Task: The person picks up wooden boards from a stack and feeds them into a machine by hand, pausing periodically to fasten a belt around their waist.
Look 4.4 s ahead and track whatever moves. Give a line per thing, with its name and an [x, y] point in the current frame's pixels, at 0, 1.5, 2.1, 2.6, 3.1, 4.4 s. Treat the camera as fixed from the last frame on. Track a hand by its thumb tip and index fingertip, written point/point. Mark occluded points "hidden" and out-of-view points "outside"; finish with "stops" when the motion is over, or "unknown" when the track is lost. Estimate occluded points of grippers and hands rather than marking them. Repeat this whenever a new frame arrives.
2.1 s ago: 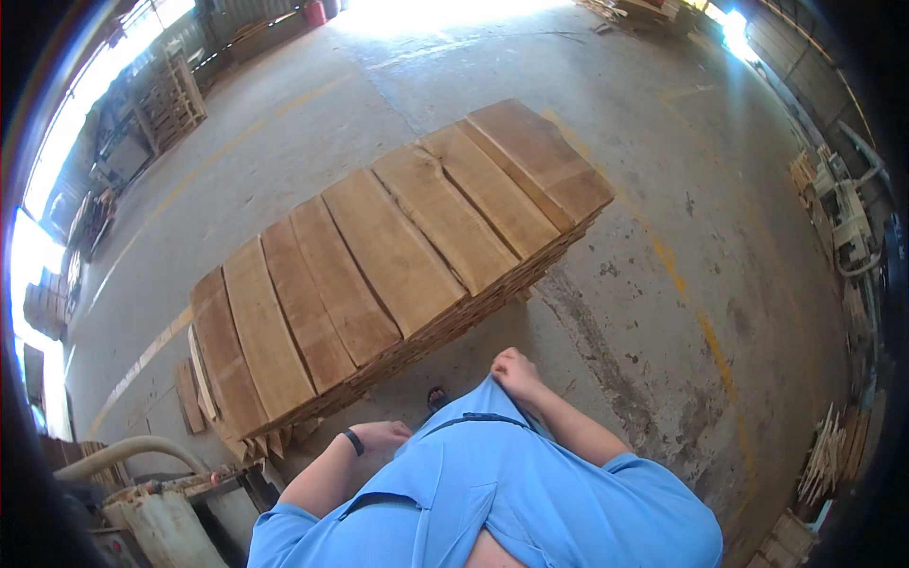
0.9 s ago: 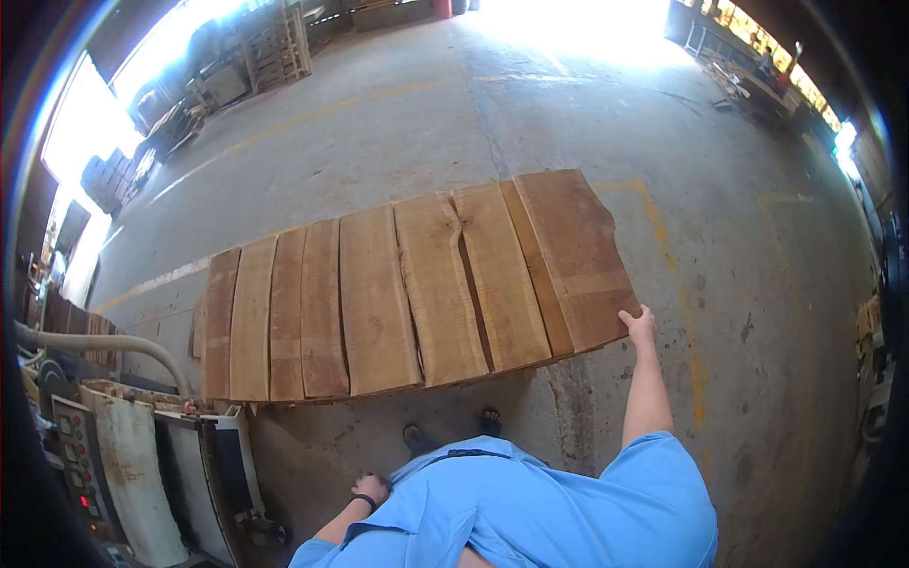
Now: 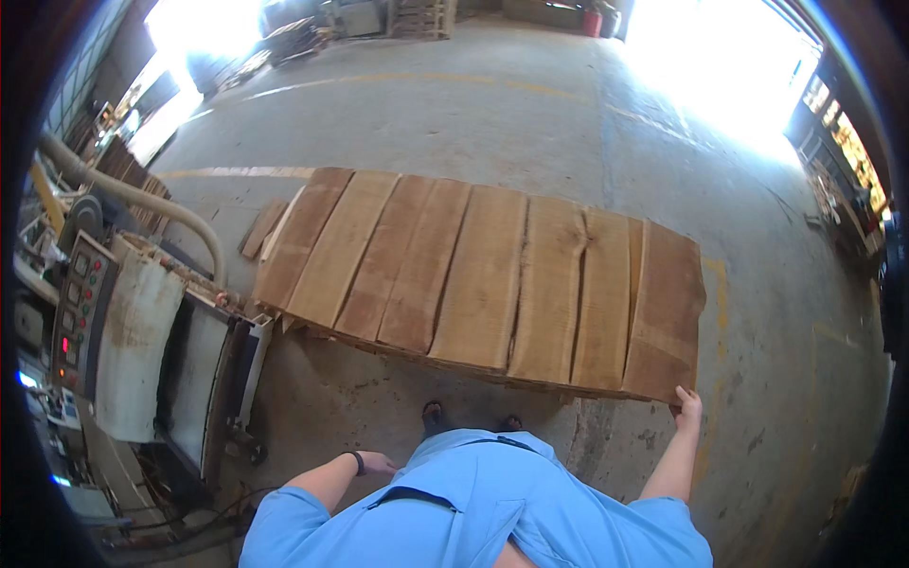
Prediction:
wide dark brown board with a wavy edge: [665, 312] [628, 305] stops
wide reddish-brown board: [301, 237] [301, 237] [301, 237] [301, 237] [299, 238] [298, 280]
wide light tan board: [342, 247] [342, 247] [342, 247] [342, 247] [340, 246] [395, 293]
left hand: [399, 477]/[398, 476] [374, 547]/[370, 547] [322, 436]/[324, 433] [273, 304]/[264, 289] [280, 293]/[269, 282] [290, 335]/[295, 334]
right hand: [679, 386]/[684, 384] [545, 500]/[547, 494] [491, 429]/[493, 421] [369, 348]/[379, 322] [332, 326]/[358, 305] [438, 375]/[453, 373]

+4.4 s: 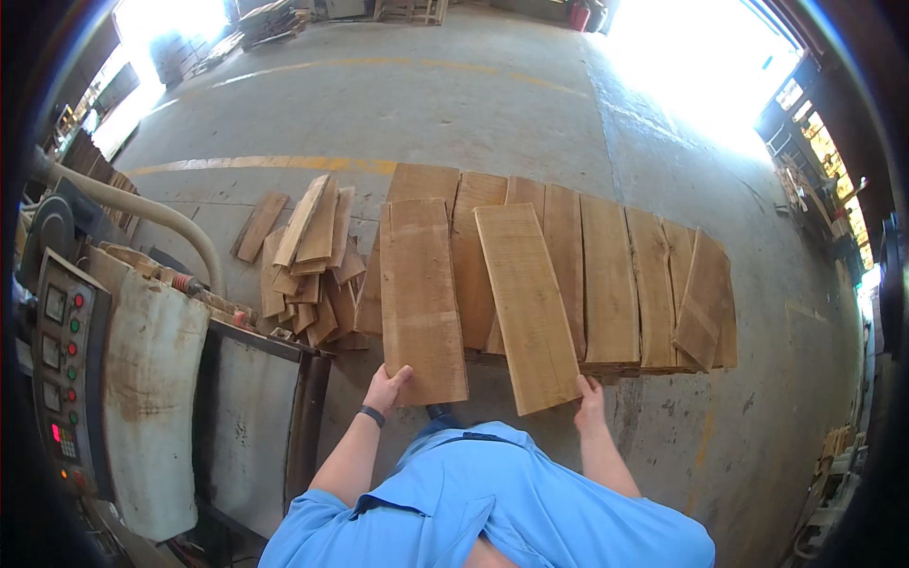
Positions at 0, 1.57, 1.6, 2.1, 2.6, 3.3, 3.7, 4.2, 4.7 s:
wide reddish-brown board: [422, 301] [274, 497] [267, 497] [238, 483] [233, 483] [215, 468] [200, 475] stops
wide light tan board: [527, 305] [306, 444] [299, 444] [260, 423] [243, 436] [218, 420] [193, 441] stops
left hand: [409, 367]/[405, 364] [323, 520]/[324, 513] [319, 520]/[321, 514] [301, 498]/[288, 500] [327, 502]/[297, 491] [277, 478]/[255, 468] [286, 504]/[274, 495] outside outside
right hand: [579, 378]/[584, 374] [405, 434]/[399, 422] [398, 434]/[392, 424] [345, 416]/[344, 414] [354, 431]/[326, 410] [281, 405]/[260, 397] [288, 429]/[271, 422] [306, 488]/[304, 481] [301, 540]/[296, 538]

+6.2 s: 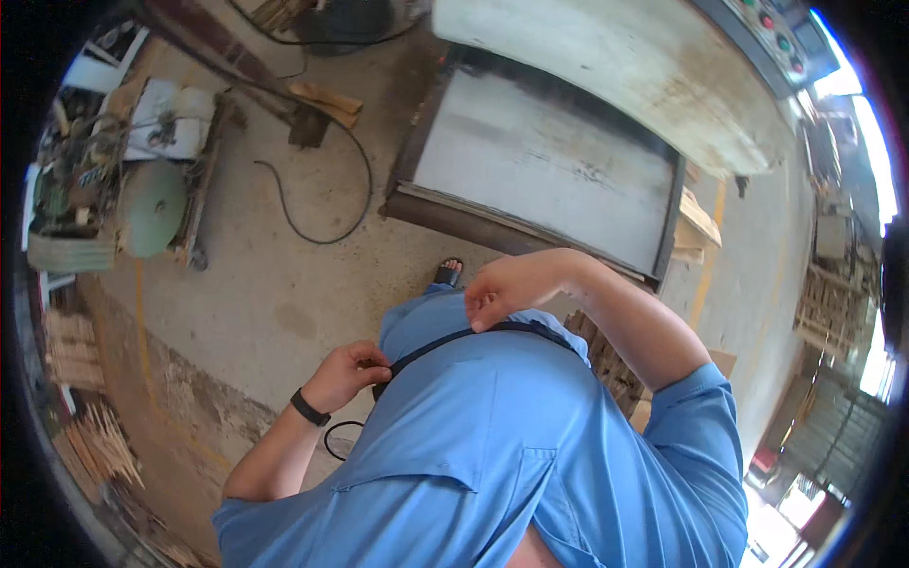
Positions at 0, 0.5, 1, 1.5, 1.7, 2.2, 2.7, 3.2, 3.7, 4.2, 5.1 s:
left hand: [388, 375]/[387, 369] [389, 367]/[388, 358] [396, 395]/[394, 381] [396, 395]/[398, 386] [394, 386]/[402, 383] [395, 393]/[398, 380] [396, 389]/[401, 375] [379, 384]/[381, 374] [406, 337]/[417, 321] [430, 320]/[444, 319] [447, 421]/[448, 413]
right hand: [473, 330]/[475, 322] [467, 336]/[468, 326] [472, 335]/[473, 323] [458, 323]/[463, 316] [464, 320]/[469, 319] [478, 336]/[475, 334] [474, 325]/[478, 323] [460, 325]/[462, 321] [569, 367]/[560, 352] [529, 400]/[523, 389] [421, 490]/[417, 481]

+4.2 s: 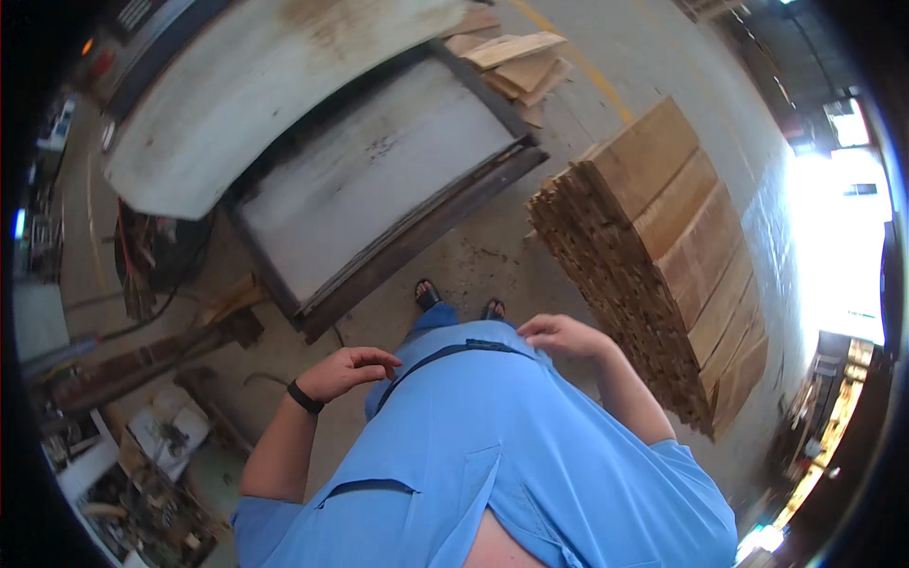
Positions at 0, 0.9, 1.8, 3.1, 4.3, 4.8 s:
narrow reddish-brown board: [693, 241] [693, 241] [693, 241] [697, 239] [672, 257] [664, 272]
narrow reddish-brown board: [707, 270] [707, 270] [707, 270] [707, 270] [688, 284] [680, 298]
left hand: [388, 381]/[400, 367] [515, 404]/[512, 397] [656, 274]/[644, 243] [648, 282]/[626, 267] [628, 287]/[613, 272] [642, 289]/[618, 278]
right hand: [526, 343]/[518, 337] [562, 462]/[554, 458] [713, 420]/[704, 424] [667, 377]/[668, 368] [658, 339]/[665, 337] [673, 330]/[662, 331]

